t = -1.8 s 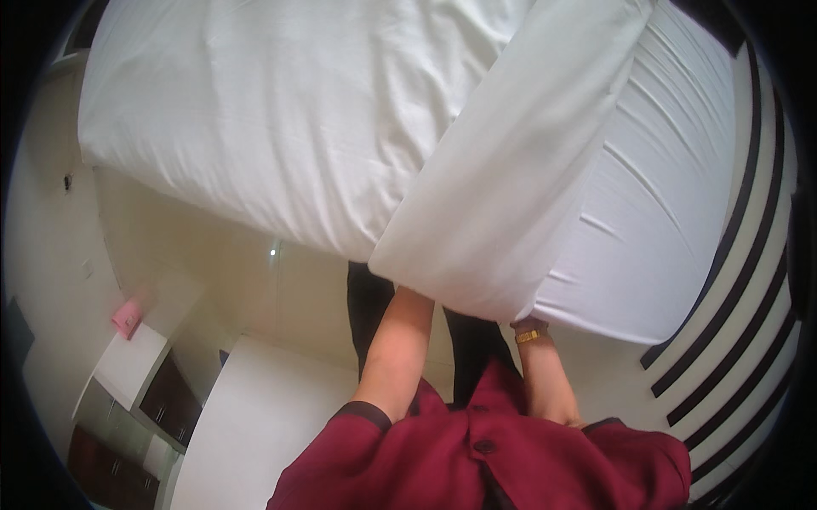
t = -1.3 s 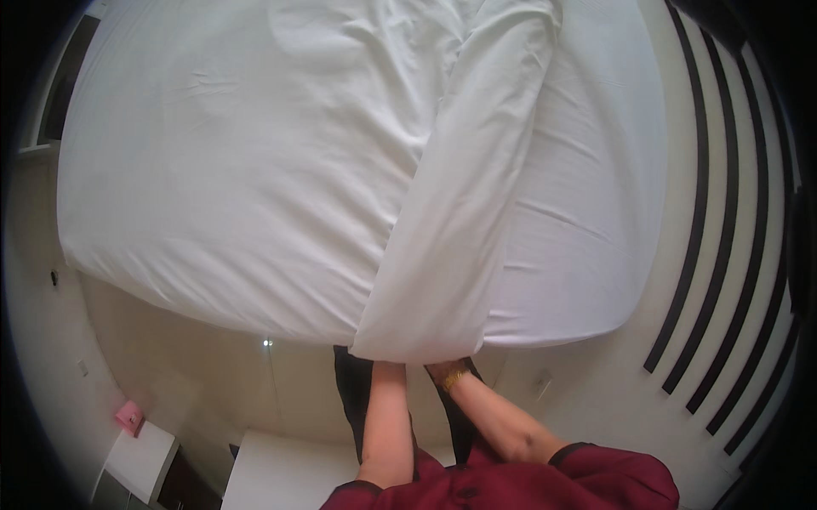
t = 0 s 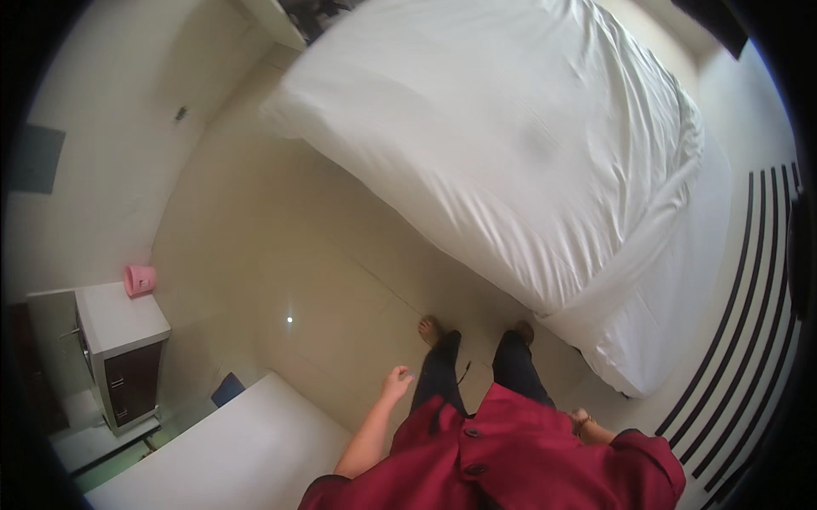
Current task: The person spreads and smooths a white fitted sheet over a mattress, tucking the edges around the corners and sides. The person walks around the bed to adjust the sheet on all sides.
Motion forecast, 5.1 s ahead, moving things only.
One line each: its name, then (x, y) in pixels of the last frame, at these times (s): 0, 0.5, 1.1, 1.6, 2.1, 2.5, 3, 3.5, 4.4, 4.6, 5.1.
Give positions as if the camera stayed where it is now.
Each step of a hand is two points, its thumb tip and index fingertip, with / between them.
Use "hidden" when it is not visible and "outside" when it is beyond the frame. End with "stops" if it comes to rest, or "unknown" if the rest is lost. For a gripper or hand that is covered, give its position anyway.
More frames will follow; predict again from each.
white top sheet: (511, 127) (511, 127) (461, 108) (462, 138) (472, 110) (472, 110) (481, 84) (543, 100) stops
left hand: (411, 376)/(404, 368) (296, 246)/(309, 247) (312, 154)/(325, 154) (287, 133)/(305, 135) (251, 177)/(251, 174) (246, 174)/(246, 179) (201, 158)/(202, 159) (244, 58)/(245, 61) outside outside outside
right hand: (563, 424)/(565, 417) (480, 288)/(478, 291) (405, 247)/(401, 255) (425, 262)/(421, 251) (393, 289)/(389, 290) (305, 158)/(313, 154) (317, 129)/(334, 115) (302, 97)/(311, 103) (384, 27)/(379, 34) outside/(444, 4) outside

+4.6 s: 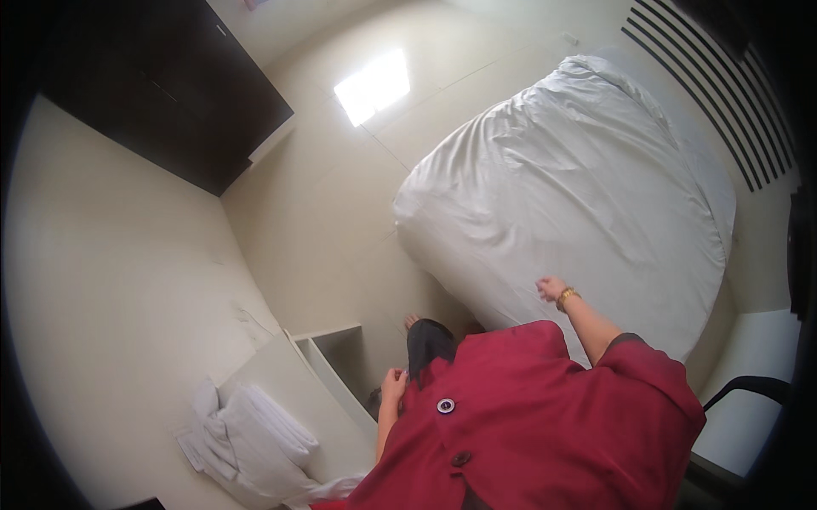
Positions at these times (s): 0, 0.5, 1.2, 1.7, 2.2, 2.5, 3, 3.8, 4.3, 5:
white top sheet: (581, 204) (581, 204) (581, 204) (581, 204) (581, 204) (581, 204) (581, 204) (636, 119) (618, 128) (609, 116)
left hand: (406, 371)/(401, 372) (302, 240)/(301, 244) (302, 174)/(300, 179) (335, 81)/(333, 85) (418, 47)/(417, 51) (436, 40)/(432, 44) (547, 32)/(547, 37) (603, 59)/(613, 64) (576, 61)/(577, 66) (577, 56)/(571, 54)
right hand: (537, 287)/(537, 289) (475, 285)/(474, 291) (419, 149)/(420, 154) (427, 158)/(426, 165) (474, 108)/(473, 115) (514, 78)/(513, 84) (546, 55)/(545, 57) (603, 80)/(602, 83) (574, 66)/(573, 72) (568, 53)/(564, 55)

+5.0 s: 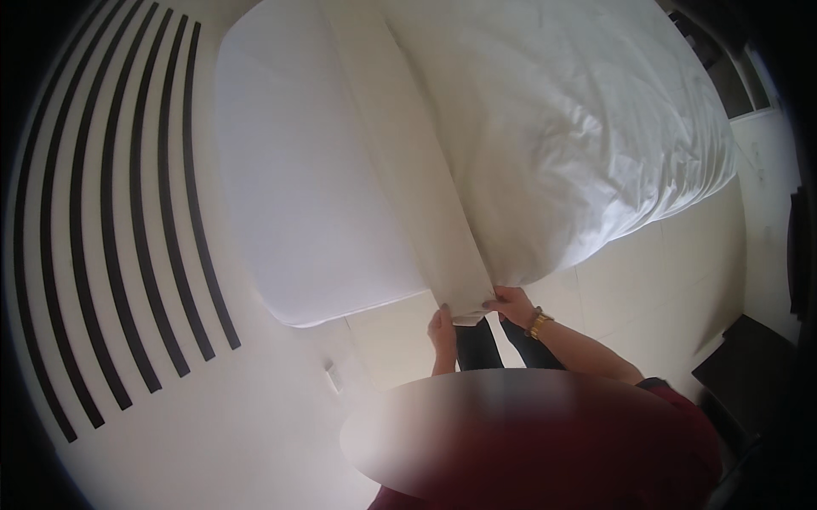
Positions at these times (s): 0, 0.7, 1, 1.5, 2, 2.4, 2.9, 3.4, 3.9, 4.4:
white top sheet: (536, 108) (530, 92) (519, 91) (522, 97) (513, 100) (523, 94) (516, 94) (518, 108) (527, 109) (530, 134)
left hand: (444, 300)/(451, 312) (448, 309)/(453, 329) (418, 255)/(413, 257) (411, 193)/(409, 200) (411, 180)/(407, 186) (382, 196)/(379, 200) (416, 193)/(415, 201) (421, 262)/(418, 266) (429, 326)/(442, 314) (477, 359)/(479, 350)
right hand: (486, 302)/(490, 303) (465, 269)/(468, 269) (462, 287)/(471, 272) (462, 289)/(469, 273) (465, 286)/(474, 272) (470, 291)/(481, 275) (453, 266)/(466, 245) (460, 303)/(462, 296) (486, 332)/(485, 331) (491, 312)/(488, 311)

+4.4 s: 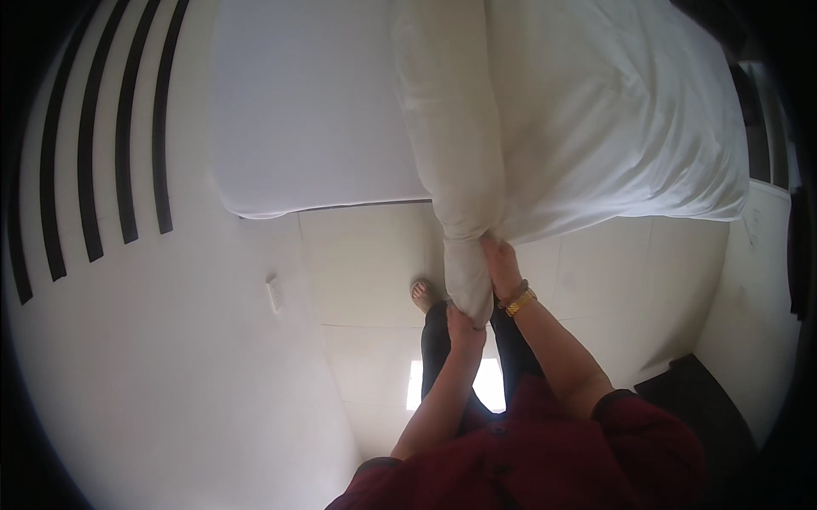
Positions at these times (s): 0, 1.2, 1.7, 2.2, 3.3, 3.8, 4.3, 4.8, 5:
white top sheet: (587, 70) (597, 56) (617, 34) (603, 48) (591, 83) (596, 61) (595, 71) (603, 80) (599, 79)
left hand: (453, 301)/(455, 291) (425, 228)/(423, 233) (478, 212)/(502, 206) (452, 230)/(437, 229) (438, 261)/(439, 256) (434, 244)/(441, 246) (439, 239)/(434, 243) (450, 262)/(446, 264) (456, 260)/(442, 262)
right hand: (493, 244)/(486, 244) (509, 216)/(519, 213) (563, 219)/(545, 210) (497, 240)/(496, 232) (485, 265)/(498, 259) (503, 233)/(495, 237) (494, 259)/(498, 247) (494, 260)/(495, 246) (483, 264)/(491, 240)

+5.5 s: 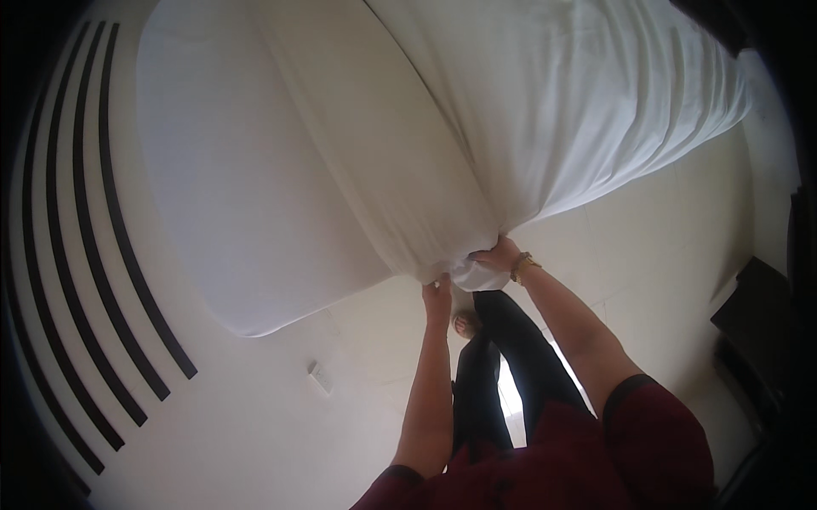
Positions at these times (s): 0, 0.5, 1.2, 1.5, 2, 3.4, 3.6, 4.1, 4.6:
white top sheet: (511, 64) (515, 71) (511, 77) (504, 83) (493, 70) (490, 63) (494, 68) (508, 67) (509, 25)
mattress with white fitted sheet: (236, 153) (236, 153) (236, 153) (236, 153) (236, 153) (235, 158) (226, 164) (227, 162) (239, 9)
left hand: (437, 270)/(433, 264) (417, 312)/(413, 306) (411, 286)/(413, 296) (445, 240)/(437, 213) (457, 247)/(470, 210) (291, 303)/(287, 290) (286, 317)/(277, 304) (293, 305)/(297, 304) (462, 249)/(447, 207)
right hand: (471, 259)/(481, 241) (488, 275)/(496, 245) (466, 265)/(477, 232) (468, 268)/(478, 247) (495, 266)/(476, 252) (475, 224)/(458, 210) (472, 231)/(452, 215) (482, 218)/(463, 200) (505, 219)/(496, 223)

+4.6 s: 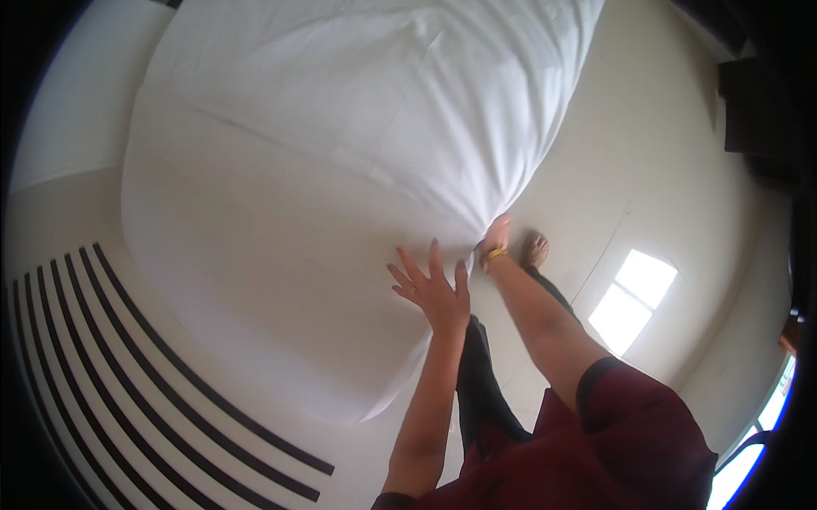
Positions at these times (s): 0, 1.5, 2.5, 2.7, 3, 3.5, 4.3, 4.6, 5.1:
white top sheet: (383, 70) outside outside outside outside outside outside outside outside
left hand: (461, 268)/(431, 249) (580, 102)/(569, 109) (594, 46)/(589, 42) (627, 81)/(630, 76) (622, 56)/(615, 56) (611, 18)/(615, 26) unknown
right hand: (490, 216)/(487, 222) (700, 134)/(701, 142) outside outside outside outside outside unknown

